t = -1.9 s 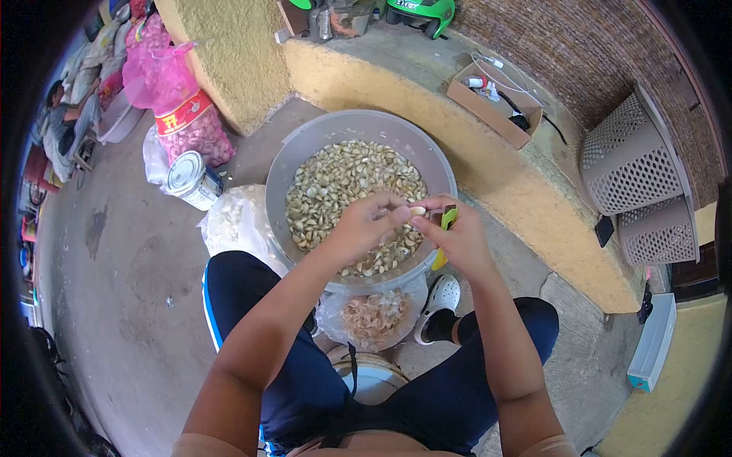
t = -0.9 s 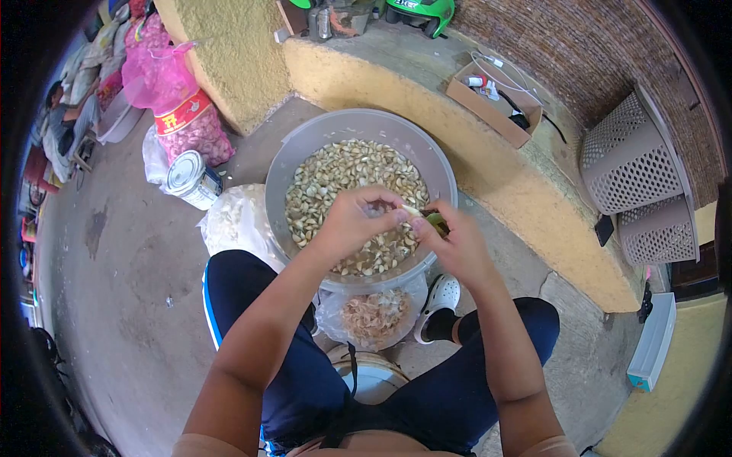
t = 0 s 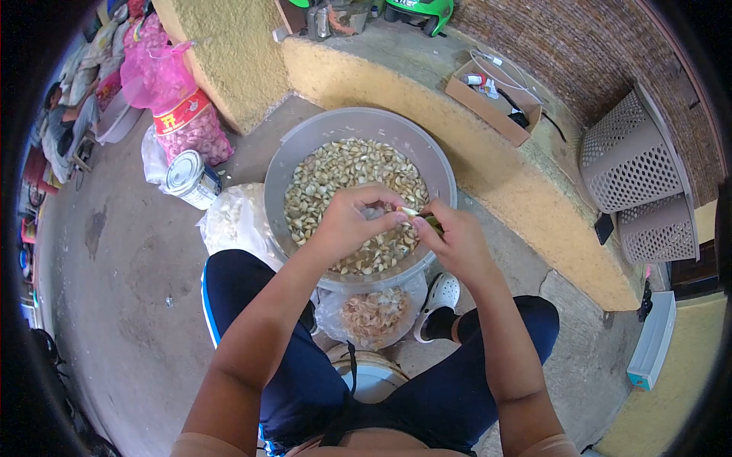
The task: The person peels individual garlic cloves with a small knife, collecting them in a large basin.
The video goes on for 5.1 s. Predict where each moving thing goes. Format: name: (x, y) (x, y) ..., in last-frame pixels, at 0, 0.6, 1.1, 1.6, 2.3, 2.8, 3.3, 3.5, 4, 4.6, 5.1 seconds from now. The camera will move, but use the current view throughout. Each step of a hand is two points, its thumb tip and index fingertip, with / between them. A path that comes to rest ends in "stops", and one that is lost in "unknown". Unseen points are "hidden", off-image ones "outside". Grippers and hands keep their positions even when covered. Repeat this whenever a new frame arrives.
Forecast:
small green and yellow knife: (432, 223) (419, 226) (437, 218) (432, 222) (442, 243) (363, 238) (300, 260) (322, 242) (376, 236) (444, 234) (452, 235)
garlic clove: hidden hidden hidden hidden hidden hidden hidden hidden (345, 220) (408, 209) (435, 227)
left hand: (398, 219)/(400, 207) (400, 200)/(403, 198) (399, 204)/(401, 205) (398, 211)/(395, 213) (383, 302)/(385, 298) (357, 316)/(369, 314) (352, 332)/(350, 321) (358, 315)/(351, 306) (340, 207)/(346, 213) (396, 207)/(404, 209) (428, 219)/(430, 224)
right hand: (416, 224)/(426, 224) (401, 227)/(410, 220) (416, 216)/(422, 203) (412, 219)/(417, 207) (422, 210)/(420, 205) (361, 245)/(369, 236) (271, 263)/(281, 259) (295, 239)/(312, 240) (345, 238)/(358, 221) (412, 231)/(427, 219) (423, 243)/(444, 231)

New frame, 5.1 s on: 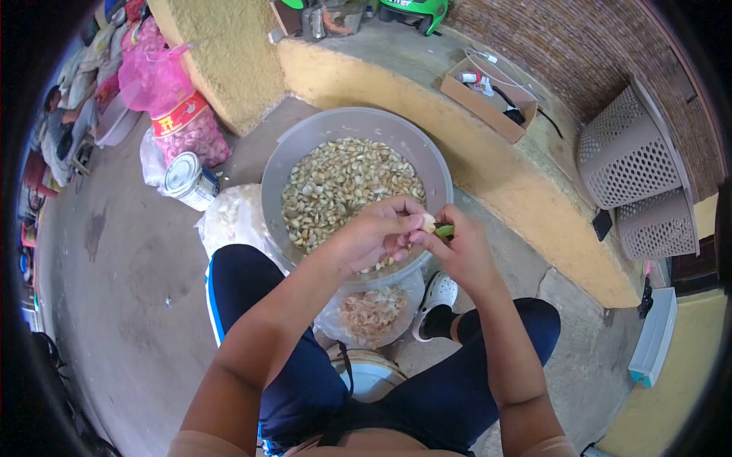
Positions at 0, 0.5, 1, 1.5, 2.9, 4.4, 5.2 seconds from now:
small green and yellow knife: (444, 231) (446, 232) (442, 235) (431, 244) (451, 239) (445, 244) (449, 233)
garlic clove: (427, 223) (430, 219) (429, 221) (420, 237) (419, 208) (419, 205) (419, 214)
left hand: (419, 215)/(421, 219) (419, 213)/(425, 212) (421, 217)/(423, 220) (420, 235)/(418, 230) (414, 210)/(416, 198) (412, 204)/(414, 198) (416, 224)/(417, 214)
right hand: (414, 238)/(436, 227) (417, 233)/(441, 228) (416, 235)/(439, 230) (410, 249)/(429, 238) (426, 217)/(428, 206) (431, 208)/(425, 209) (430, 216)/(433, 217)

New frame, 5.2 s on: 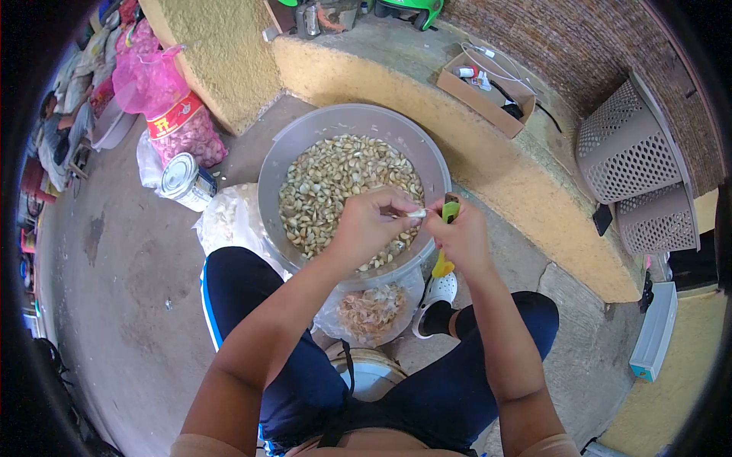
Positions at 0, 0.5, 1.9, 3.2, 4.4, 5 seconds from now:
small green and yellow knife: (447, 231) (448, 232) (445, 229) (428, 226) (427, 220) (386, 274)
garlic clove: (416, 213) (418, 206) (405, 212) (395, 215) (396, 213) (365, 205)
left hand: (414, 223)/(414, 212) (413, 211)/(415, 198) (412, 216)/(415, 204) (396, 221)/(395, 210) (394, 226)/(392, 212) (356, 202)/(361, 212)
right hand: (428, 214)/(431, 215) (428, 211)/(427, 215) (418, 214)/(423, 215) (402, 217)/(409, 216) (407, 217)/(410, 216) (379, 280)/(382, 276)

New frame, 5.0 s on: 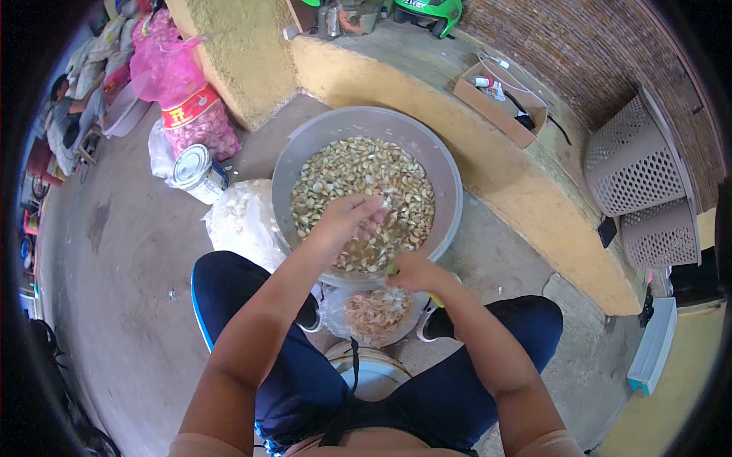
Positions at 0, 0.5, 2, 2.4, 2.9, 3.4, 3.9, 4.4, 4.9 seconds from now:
small green and yellow knife: (398, 273) (384, 299) (430, 246) (454, 202) (441, 216) (436, 220) (438, 206) (417, 218) (422, 200)
handful of garlic cloves: hidden hidden hidden hidden hidden hidden (373, 192) (389, 207) (381, 200)
left hand: (378, 200)/(381, 210) (263, 269)/(253, 263) (330, 242)/(331, 240) (338, 221)/(337, 218) (373, 196)/(367, 184) (381, 202)/(374, 193) (369, 180)/(380, 181) (393, 183)/(407, 196) (389, 175)/(391, 181)
right hand: (392, 279)/(394, 276) (384, 309)/(390, 299) (430, 258)/(429, 242) (455, 211)/(457, 199) (448, 224)/(443, 211) (447, 227)/(440, 215) (443, 212)/(438, 200) (400, 222)/(411, 208) (405, 202)/(411, 198)

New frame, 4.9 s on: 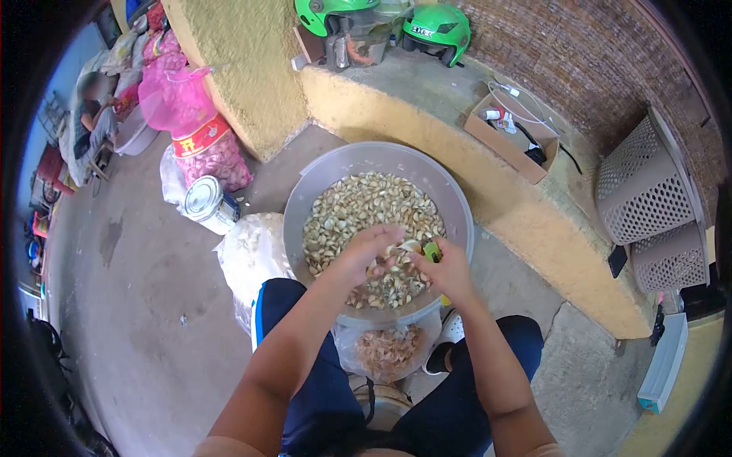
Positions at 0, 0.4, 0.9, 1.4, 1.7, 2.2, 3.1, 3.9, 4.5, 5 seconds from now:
small green and yellow knife: (432, 255) (436, 240) (426, 246) (431, 249) (432, 248) (427, 247) (426, 247) (424, 247) (436, 257) (437, 248)
garlic clove: (411, 246) (413, 238) (412, 244) (411, 242) (414, 245) (411, 242) (412, 240) (414, 234) (422, 253) (409, 225)
left hand: (400, 232)/(402, 236) (400, 232)/(407, 241) (405, 231)/(412, 239) (402, 232)/(407, 235) (406, 235)/(407, 237) (406, 231)/(406, 236) (408, 236)/(411, 238) (406, 231)/(410, 232) (417, 250)/(416, 263) (404, 221)/(417, 226)
right hand: (415, 258)/(421, 252) (418, 243)/(420, 231) (423, 249)/(422, 234) (412, 259)/(422, 247) (408, 259)/(423, 248) (404, 256)/(425, 247) (408, 251)/(419, 250) (406, 248)/(427, 247) (418, 266)/(436, 260) (419, 253)/(437, 252)

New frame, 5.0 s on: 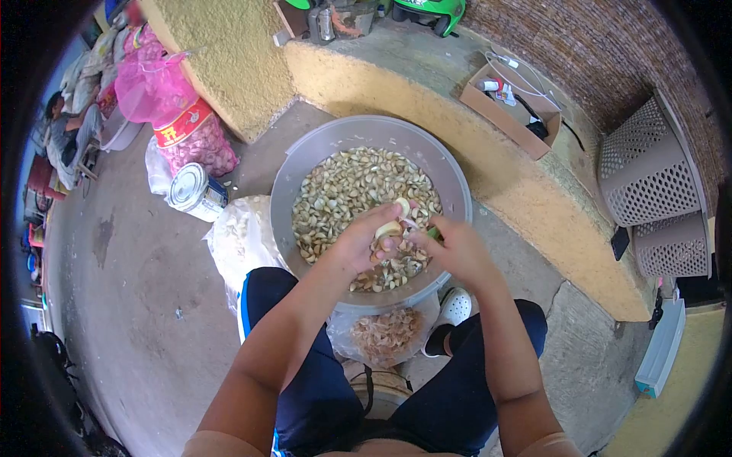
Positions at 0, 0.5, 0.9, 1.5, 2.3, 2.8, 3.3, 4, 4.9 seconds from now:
small green and yellow knife: (433, 233) (440, 241) (433, 227) (446, 240) (438, 233) (444, 245) (452, 247) (437, 255) (439, 260)
handful of garlic cloves: (387, 233) (397, 241) (395, 239) (394, 244) (393, 237) (391, 247) (379, 240) (386, 241) (390, 248)
garlic clove: (401, 208) (414, 214) (415, 220) (414, 227) (416, 224) (412, 225) (395, 213) (406, 226) (409, 231)
left hand: (396, 204)/(410, 209) (409, 214)/(420, 209) (408, 216)/(411, 215) (407, 221)/(417, 227) (414, 228)/(416, 224) (410, 228)/(416, 228) (394, 219)/(404, 215) (406, 236)/(409, 224) (411, 241)/(416, 226)
right hand: (413, 240)/(433, 237) (413, 226)/(419, 229) (418, 231)/(430, 226) (419, 237)/(426, 236) (417, 234)/(425, 232) (420, 230)/(424, 232) (433, 224)/(434, 224) (414, 232)/(415, 229) (421, 229)/(421, 231)

